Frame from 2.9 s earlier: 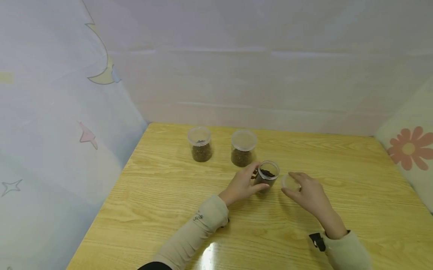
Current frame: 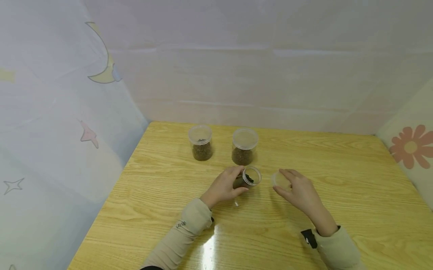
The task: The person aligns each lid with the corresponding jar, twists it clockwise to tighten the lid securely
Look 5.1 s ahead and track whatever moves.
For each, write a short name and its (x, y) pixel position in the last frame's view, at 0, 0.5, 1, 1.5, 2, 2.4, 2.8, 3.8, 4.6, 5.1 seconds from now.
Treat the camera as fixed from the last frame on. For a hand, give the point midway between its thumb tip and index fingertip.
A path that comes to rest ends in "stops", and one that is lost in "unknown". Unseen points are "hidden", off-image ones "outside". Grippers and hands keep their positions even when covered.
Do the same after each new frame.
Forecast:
small translucent plastic lid: (280, 180) (279, 178) (271, 176) (264, 176) (261, 177) stops
right hand: (282, 179) (280, 178) (272, 176) (266, 175) (262, 176) stops

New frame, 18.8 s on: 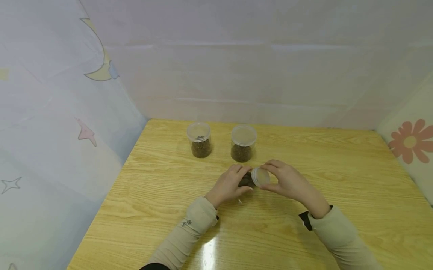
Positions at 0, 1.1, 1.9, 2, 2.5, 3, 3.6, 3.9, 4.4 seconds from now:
small clear jar of dark tea leaves: (249, 179) (249, 179) (250, 179) (250, 179) (252, 178) (256, 176) (266, 172) (270, 169) (278, 164)
small translucent plastic lid: (261, 177) (262, 177) (261, 176) (261, 176) (259, 174) (261, 171) (269, 164) (273, 162) (281, 156)
left hand: (257, 180) (258, 180) (258, 180) (258, 180) (258, 178) (263, 177) (272, 171) (277, 168) (285, 163)
right hand: (266, 179) (265, 180) (264, 178) (264, 178) (277, 173) (296, 179) (303, 184) (306, 185) (308, 186)

